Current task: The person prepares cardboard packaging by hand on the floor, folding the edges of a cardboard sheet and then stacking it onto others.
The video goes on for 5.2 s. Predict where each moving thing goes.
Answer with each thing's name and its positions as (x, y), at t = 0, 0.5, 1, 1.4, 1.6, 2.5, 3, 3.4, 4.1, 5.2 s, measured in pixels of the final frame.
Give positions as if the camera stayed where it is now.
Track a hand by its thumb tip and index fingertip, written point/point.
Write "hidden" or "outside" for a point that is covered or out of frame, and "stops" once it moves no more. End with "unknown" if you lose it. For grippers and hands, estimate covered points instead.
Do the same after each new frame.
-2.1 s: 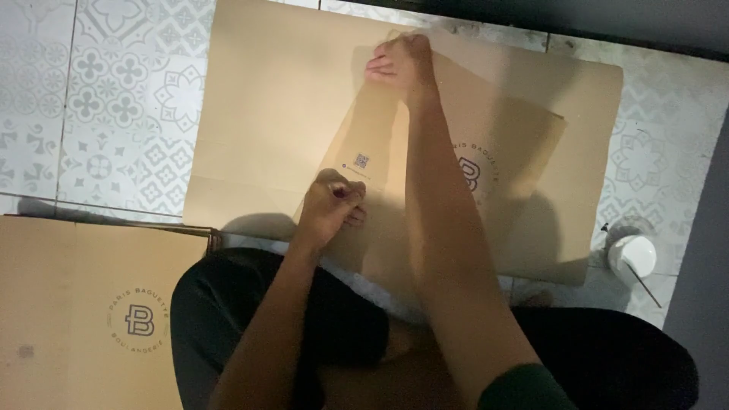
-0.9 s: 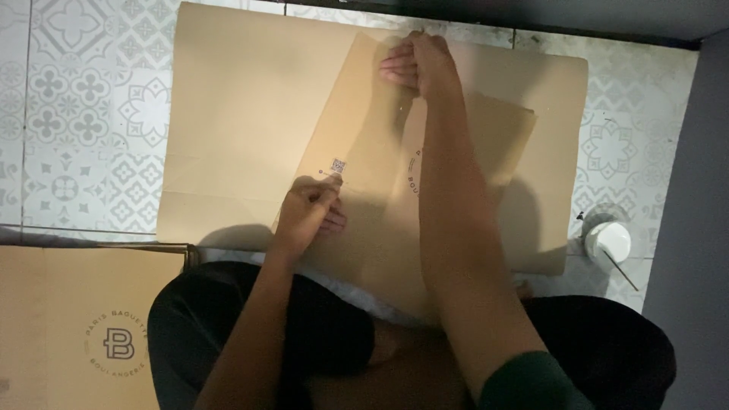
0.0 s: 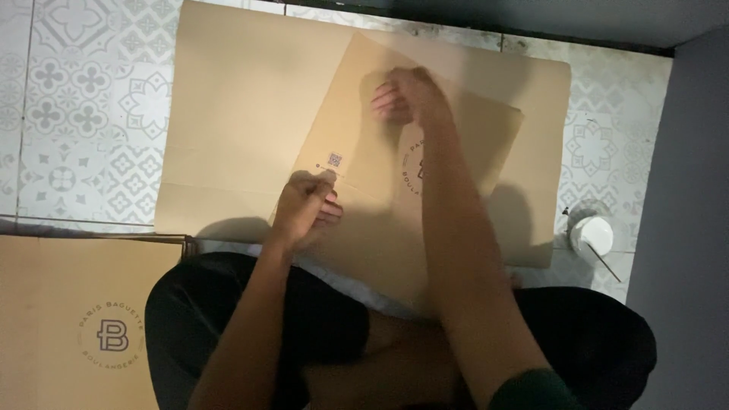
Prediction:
brown cardboard sheet with Paris Baguette logo: (394, 169) (399, 169) (397, 171) (393, 169) (395, 171) (399, 170) (396, 168) (399, 166) (396, 163) (375, 153)
left hand: (330, 175)/(334, 194) (332, 177)/(337, 195) (332, 185)/(337, 192) (371, 196)/(373, 195) (433, 230)/(437, 227) (442, 226)/(447, 230) (437, 225)/(444, 233) (445, 222)/(451, 229) (423, 200)/(422, 185) (444, 153)/(474, 119)
right hand: (390, 74)/(380, 90) (356, 138)/(348, 145) (468, 199)/(464, 202) (463, 195)/(457, 199) (468, 196)/(461, 201) (481, 200)/(479, 200) (521, 150)/(509, 148) (529, 127)/(525, 125) (469, 162)/(468, 141) (472, 163)/(472, 138)

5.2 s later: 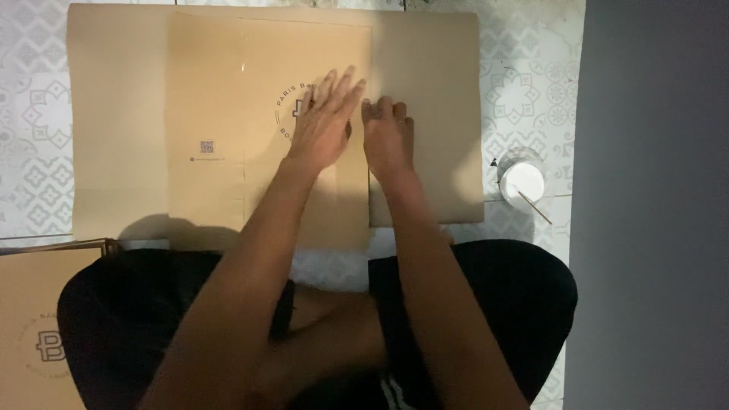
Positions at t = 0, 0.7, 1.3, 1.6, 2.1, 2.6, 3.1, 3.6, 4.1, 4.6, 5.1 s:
brown cardboard sheet with Paris Baguette logo: (270, 131) (270, 127) (271, 129) (269, 126) (269, 119) (267, 121) (266, 122) (263, 122) (262, 123) (259, 122) (255, 122)
left hand: (341, 121)/(360, 81) (364, 90)/(367, 43) (349, 83)/(364, 40) (358, 123)/(356, 89) (361, 142)/(359, 106) (361, 141)/(358, 106) (361, 142)/(358, 107) (368, 167)/(362, 128) (360, 155)/(361, 123) stops
right hand: (374, 127)/(370, 103) (371, 117)/(373, 98) (377, 193)/(377, 171) (375, 188)/(369, 158) (371, 192)/(368, 170) (375, 229)/(366, 203) (372, 261)/(366, 230) (388, 213)/(370, 185) (380, 198)/(365, 178) (368, 219)/(372, 198) (372, 246)/(369, 230)

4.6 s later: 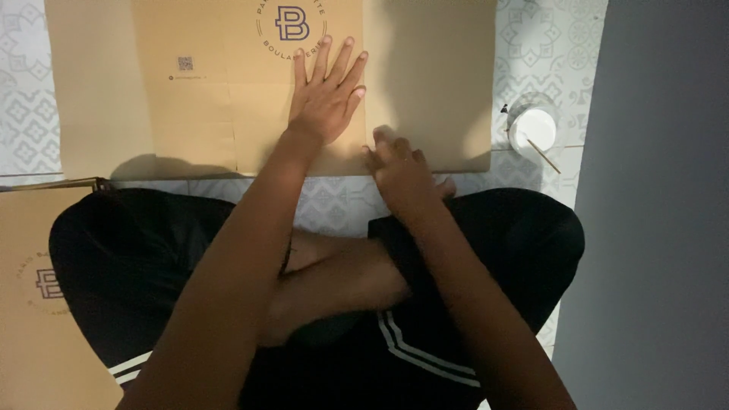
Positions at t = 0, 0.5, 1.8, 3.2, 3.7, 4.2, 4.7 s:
brown cardboard sheet with Paris Baguette logo: (252, 48) (248, 48) (249, 47) (252, 58) (252, 67) stops
left hand: (362, 92)/(363, 55) (360, 93)/(359, 55) (355, 214)/(360, 171) (326, 179)/(355, 174) (340, 187)/(354, 187) stops
right hand: (369, 162)/(374, 140) (373, 191)/(370, 174) (364, 152)/(366, 99) (344, 116)/(352, 136) (350, 102)/(355, 112) (366, 54)/(371, 75) (371, 5)/(373, 19)

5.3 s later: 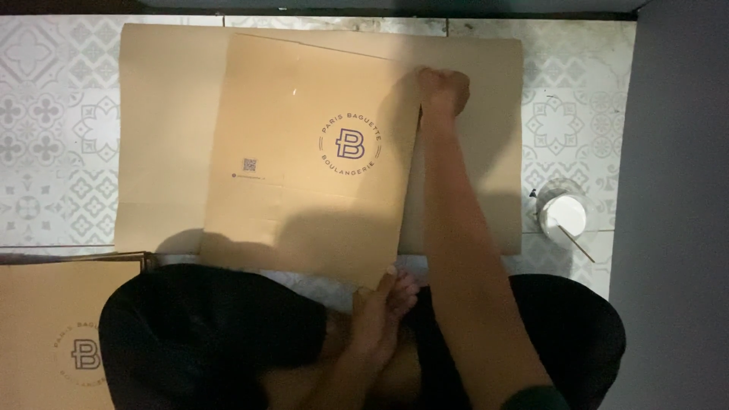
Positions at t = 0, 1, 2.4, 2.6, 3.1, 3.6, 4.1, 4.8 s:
brown cardboard sheet with Paris Baguette logo: (312, 156) (324, 152) (322, 147) (321, 147) (323, 136) (323, 143) (328, 136) (333, 137)
left hand: (391, 270)/(401, 278) (394, 275)/(406, 284) (359, 202)/(376, 190) (363, 201)/(373, 192) (419, 224)/(422, 186) (331, 203)/(317, 160) (326, 188)/(299, 161) (330, 187)/(292, 150)
right hand: (426, 73)/(428, 81) (418, 159)/(418, 166) (405, 239)/(402, 238) (403, 256)/(401, 254) (447, 195)/(445, 205) (366, 179)/(362, 182) (290, 140)/(285, 142) (296, 60)/(290, 79)

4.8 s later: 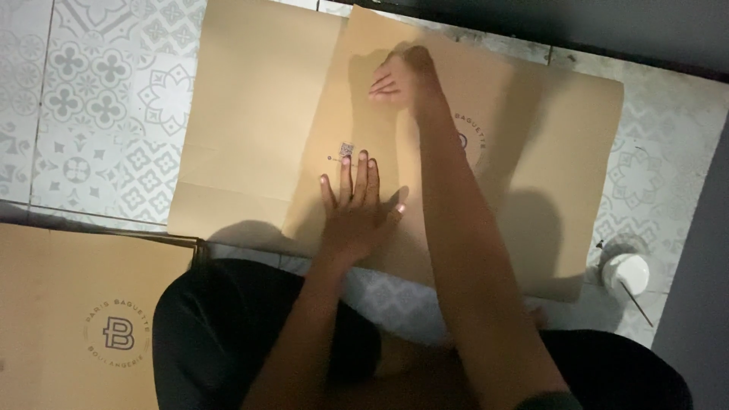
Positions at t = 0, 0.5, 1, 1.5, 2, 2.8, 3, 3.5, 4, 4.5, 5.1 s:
left hand: (403, 206)/(370, 159) (394, 205)/(367, 159) (357, 170)/(332, 138) (359, 178)/(331, 149) (319, 185)/(304, 157) (374, 179)/(376, 143) stops
right hand: (388, 61)/(375, 78) (399, 13)/(386, 27) (353, 38)/(340, 59) outside (461, 130)/(450, 124) (422, 108)/(403, 80) (424, 113)/(405, 89) (422, 118)/(395, 78) (436, 108)/(439, 59) (439, 109)/(431, 69) (424, 97)/(447, 48)

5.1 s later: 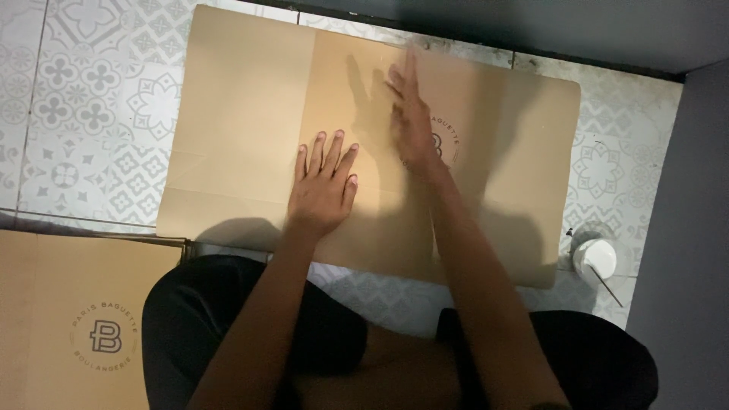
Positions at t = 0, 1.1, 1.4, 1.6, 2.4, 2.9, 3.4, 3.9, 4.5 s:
right hand: (395, 102)/(412, 57) (392, 130)/(386, 80) (411, 74)/(443, 32) (400, 61)/(414, 19) (398, 78)/(394, 28) (419, 68)/(438, 19) (404, 90)/(401, 40) (408, 86)/(405, 41) (402, 73)/(396, 30)

